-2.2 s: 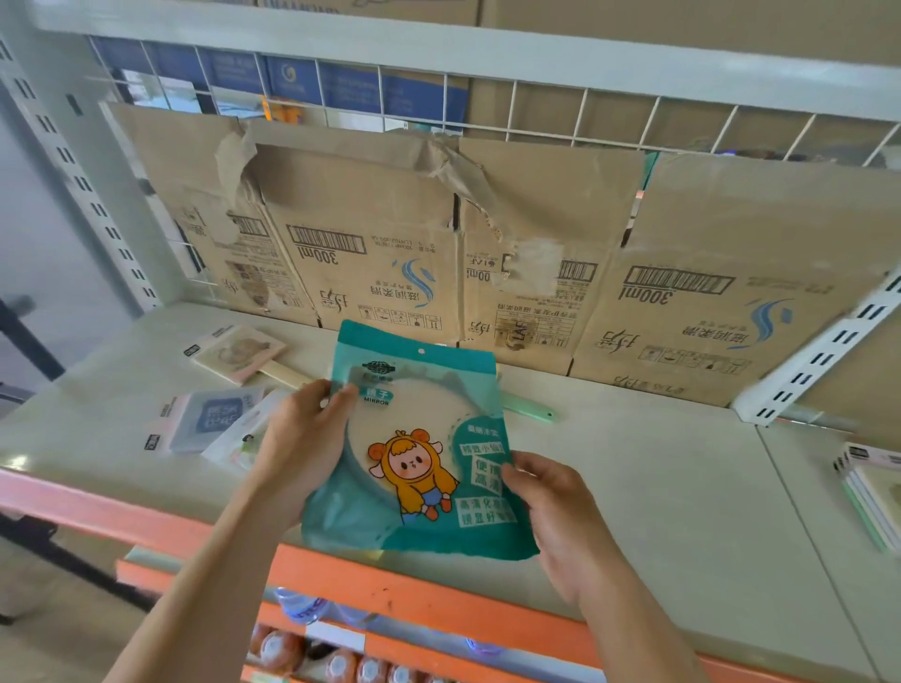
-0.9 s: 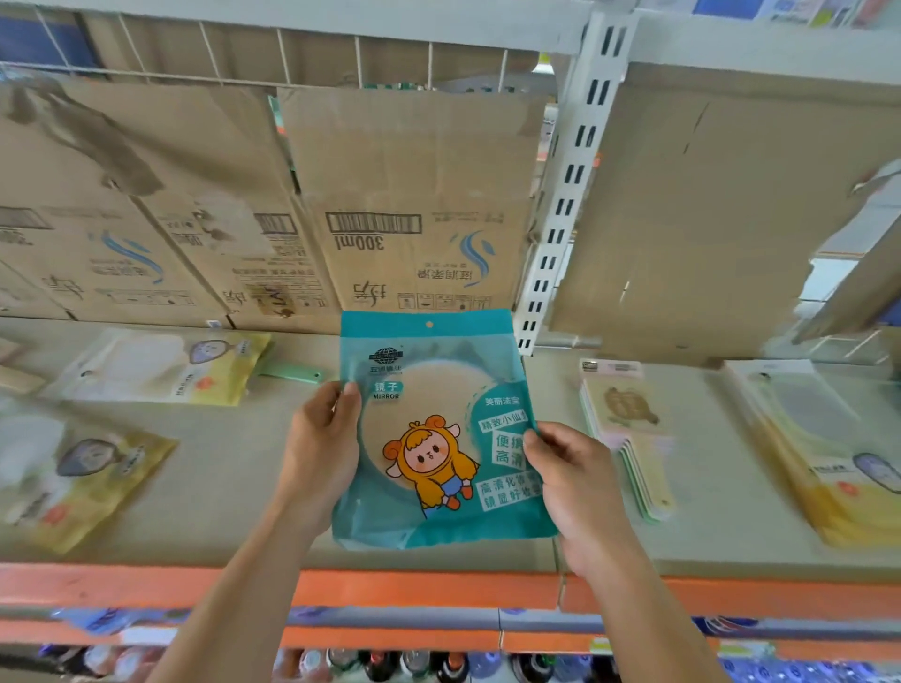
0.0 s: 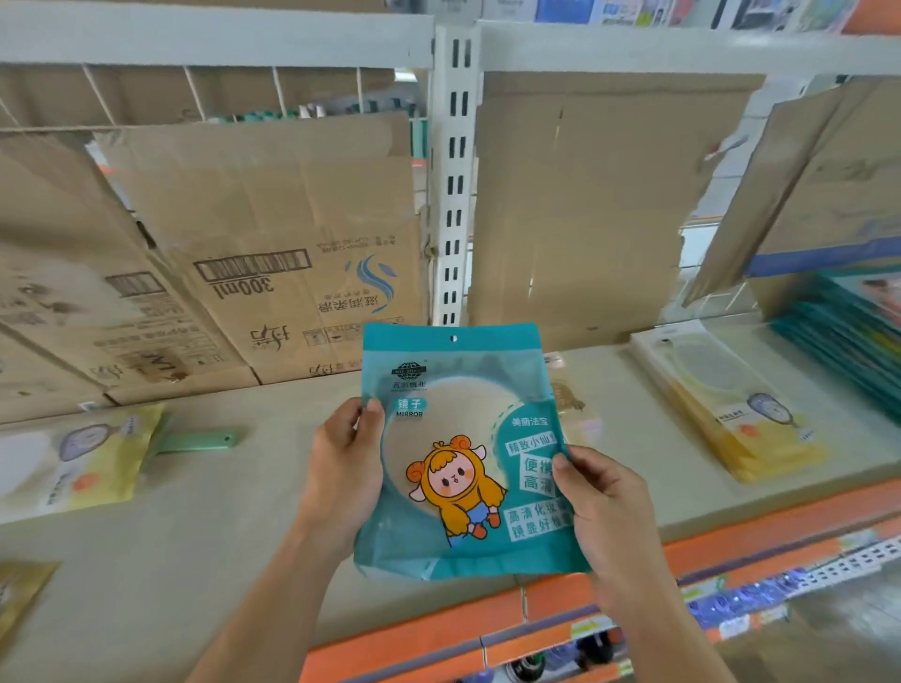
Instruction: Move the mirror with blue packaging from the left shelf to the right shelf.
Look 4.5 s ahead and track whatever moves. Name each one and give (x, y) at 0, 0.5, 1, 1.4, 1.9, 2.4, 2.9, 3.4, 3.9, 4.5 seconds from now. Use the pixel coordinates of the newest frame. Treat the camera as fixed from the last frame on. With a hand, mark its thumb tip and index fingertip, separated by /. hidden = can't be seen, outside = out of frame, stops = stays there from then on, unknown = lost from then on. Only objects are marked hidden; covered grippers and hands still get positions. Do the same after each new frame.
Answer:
round mirror in teal-blue cartoon pouch: (462, 453) (656, 431) (851, 428) outside outside outside outside outside outside outside
left hand: (373, 399)/(395, 416) (512, 384)/(529, 402) (654, 383)/(673, 393) (737, 373)/(751, 393) (770, 311)/(780, 328) (840, 279)/(861, 289) outside outside outside outside
right hand: (550, 460)/(532, 458) (683, 440)/(676, 441) (826, 439)/(811, 434) (897, 439)/(886, 438) outside outside outside outside outside outside

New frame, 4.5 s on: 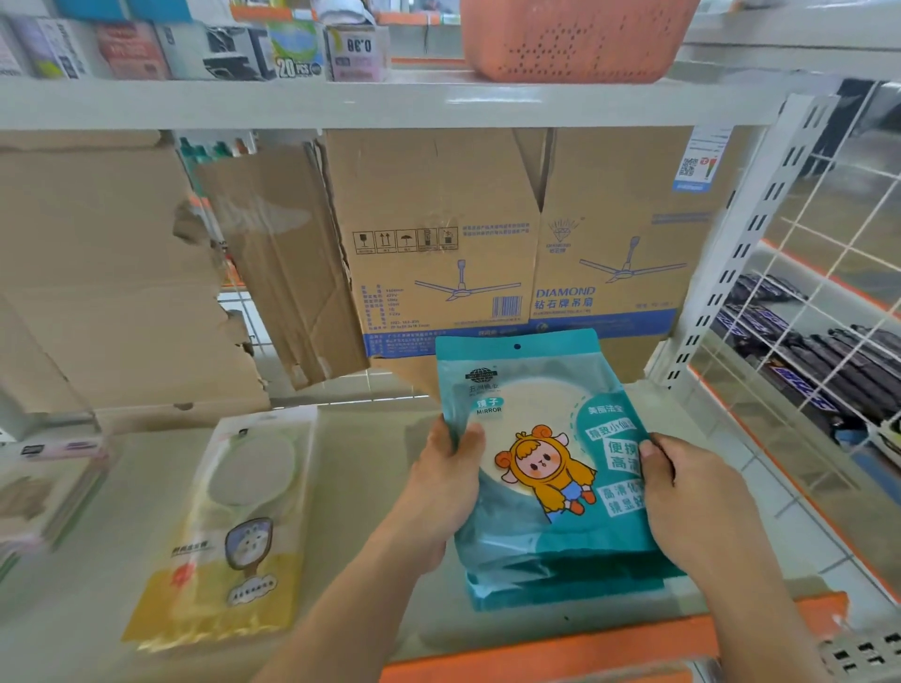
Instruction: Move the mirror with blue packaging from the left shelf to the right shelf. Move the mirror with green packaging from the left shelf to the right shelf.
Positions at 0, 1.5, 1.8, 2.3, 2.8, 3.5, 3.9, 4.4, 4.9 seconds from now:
round mirror in teal-blue cartoon pouch: (542, 448) outside stops
left hand: (481, 418)/(485, 414) outside outside outside outside outside outside outside outside
right hand: (639, 437)/(630, 463) outside outside outside outside outside outside outside outside

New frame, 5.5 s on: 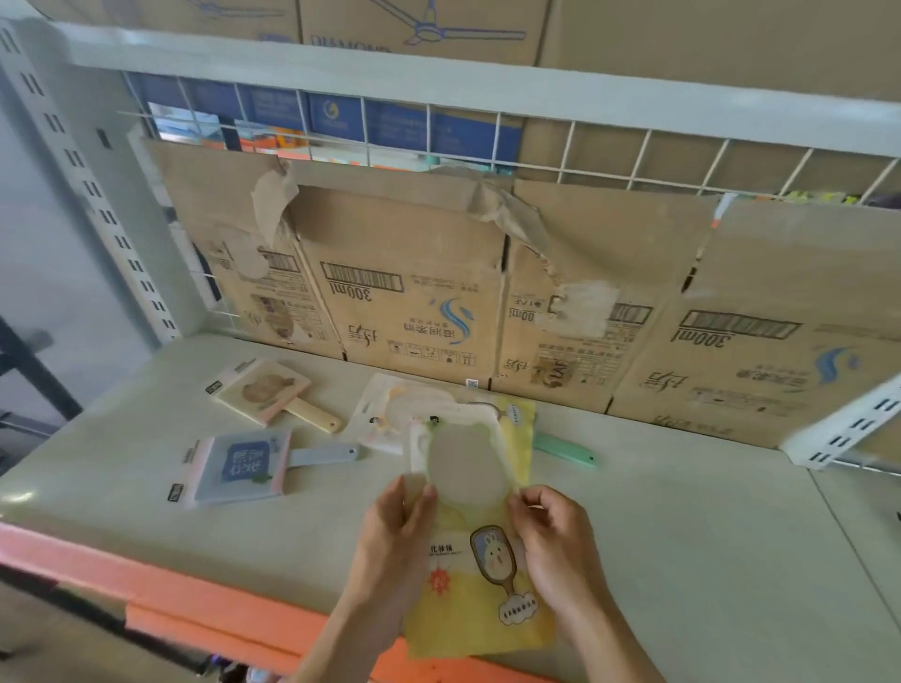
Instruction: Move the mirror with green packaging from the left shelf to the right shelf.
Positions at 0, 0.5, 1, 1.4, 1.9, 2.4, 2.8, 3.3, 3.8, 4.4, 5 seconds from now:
green hand mirror in white and yellow packet: (472, 528) (586, 543) (707, 555) (762, 583) (848, 629) outside outside outside outside outside outside
left hand: (430, 482)/(446, 507) (553, 496)/(559, 517) (683, 505)/(694, 541) (743, 524)/(767, 556) (835, 564)/(870, 606) outside outside outside outside outside outside
right hand: (508, 492)/(495, 508) (637, 514)/(630, 533) (767, 532)/(763, 554) (824, 562)/(818, 581) outside outside outside outside outside outside outside

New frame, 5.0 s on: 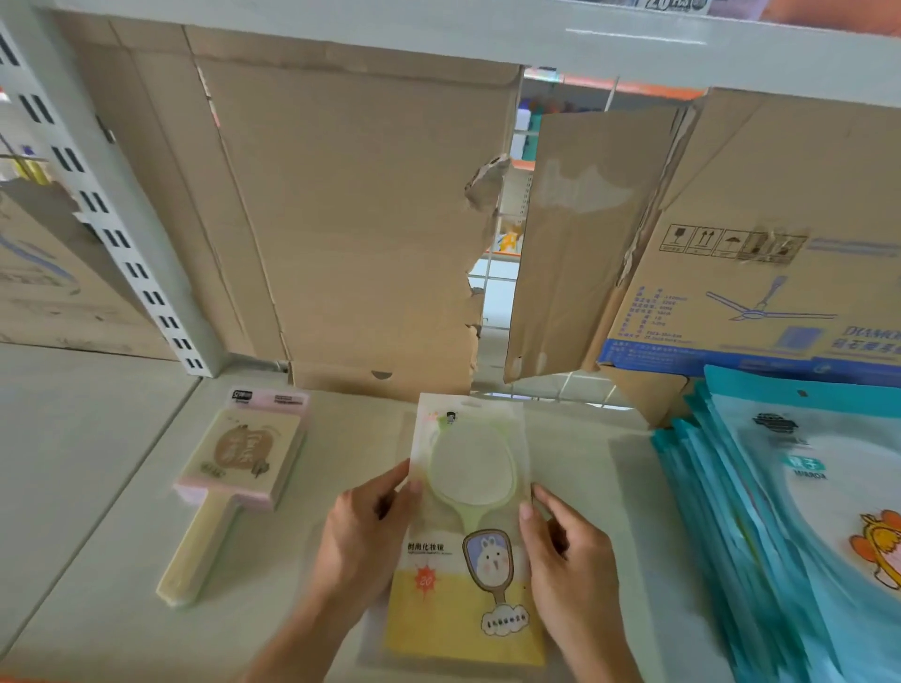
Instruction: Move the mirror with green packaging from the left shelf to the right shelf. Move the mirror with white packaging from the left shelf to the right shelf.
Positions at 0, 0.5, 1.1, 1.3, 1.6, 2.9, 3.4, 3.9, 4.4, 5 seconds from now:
green hand mirror in white and yellow packet: (469, 524) (469, 526) (470, 525) (468, 523) (470, 523) (502, 489) stops
left hand: (412, 479)/(429, 450) (415, 498)/(447, 480) (415, 494)/(435, 475) (410, 496)/(419, 465) (409, 498)/(425, 462) (47, 540)/(88, 509) outside outside outside outside
right hand: (523, 496)/(531, 474) (525, 527)/(528, 493) (529, 528)/(521, 492) (530, 529)/(519, 497) (531, 526)/(518, 498) (226, 562)/(243, 515) outside/(27, 531) outside outside outside

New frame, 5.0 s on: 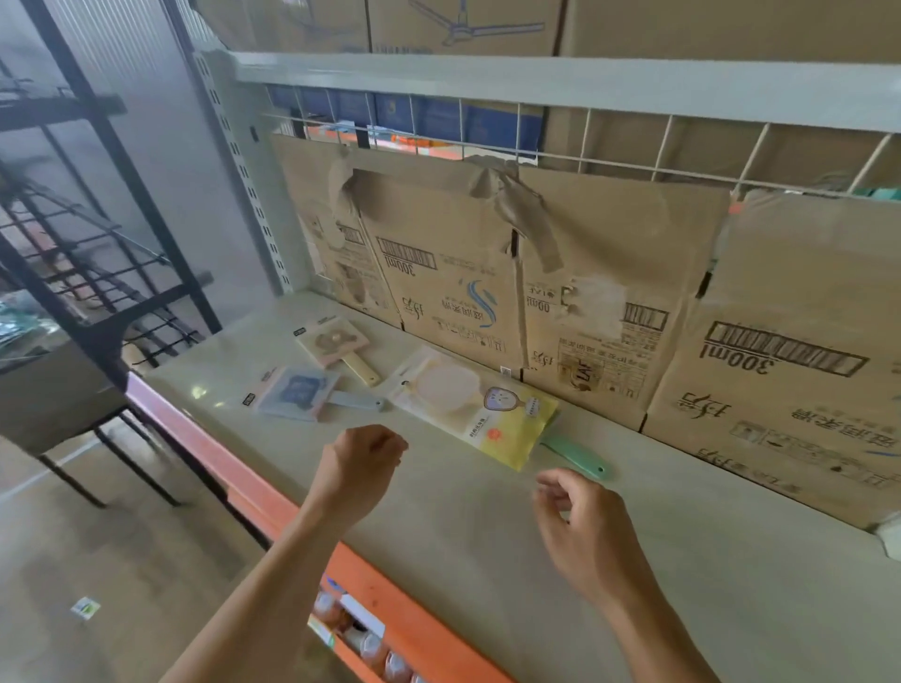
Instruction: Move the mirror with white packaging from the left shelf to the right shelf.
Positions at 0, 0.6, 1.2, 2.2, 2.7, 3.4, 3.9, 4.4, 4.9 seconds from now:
pale blue square hand mirror in white-pink sleeve: (298, 393) (301, 388) (320, 402) (372, 412) (428, 439) (600, 557) outside outside outside
left hand: (395, 439)/(410, 450) (333, 406)/(288, 366) (315, 423)/(324, 358) (347, 408)/(368, 416) (403, 429)/(432, 429) (559, 524)/(593, 543) (737, 674)/(778, 669) outside outside
right hand: (540, 480)/(533, 470) (394, 414)/(394, 410) (362, 395)/(358, 405) (399, 432)/(373, 418) (459, 477)/(428, 465) (651, 615)/(618, 576) outside outside outside

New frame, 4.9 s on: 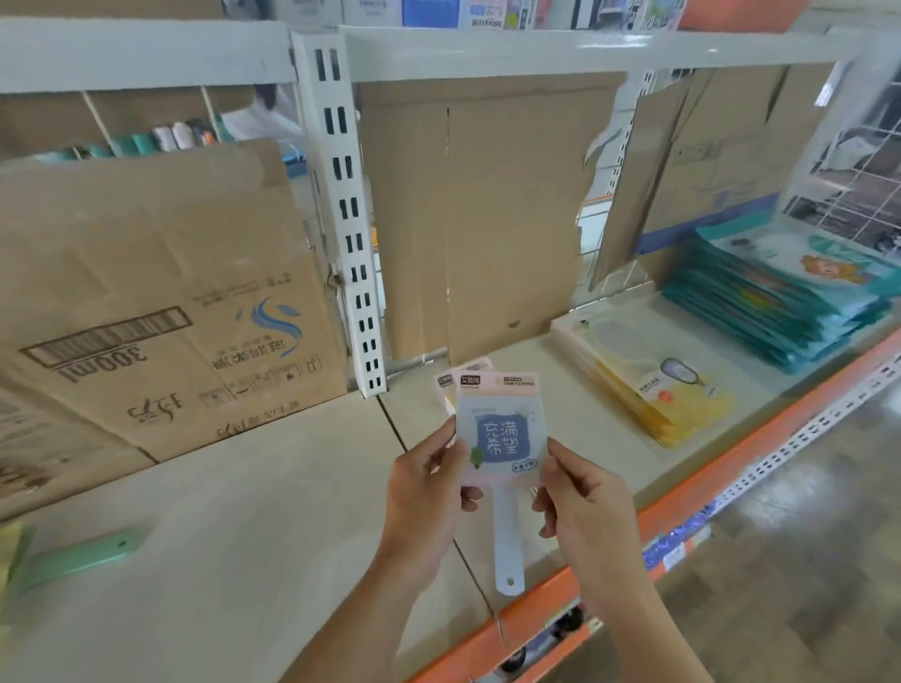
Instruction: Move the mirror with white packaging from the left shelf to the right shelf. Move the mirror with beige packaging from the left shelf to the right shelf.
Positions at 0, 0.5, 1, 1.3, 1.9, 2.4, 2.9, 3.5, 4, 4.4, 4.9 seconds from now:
pale blue square hand mirror in white-pink sleeve: (501, 438) (508, 396) (500, 397) (494, 401) (490, 403) (490, 402) (491, 403) (491, 402) (491, 402) (491, 402) hidden
left hand: (461, 439)/(478, 411) (505, 424)/(515, 392) (499, 422)/(484, 389) (496, 426)/(469, 397) (491, 435)/(455, 405) (488, 433)/(457, 401) (486, 438)/(463, 410) (430, 464)/(413, 432) (218, 631)/(234, 616) outside outside
right hand: (547, 459)/(529, 433) (553, 401)/(538, 423) (529, 408)/(516, 407) (524, 416)/(510, 396) (526, 422)/(508, 403) (528, 422)/(509, 413) (527, 428)/(513, 421) (547, 396)/(529, 382) (363, 527)/(347, 503) outside/(146, 642) outside

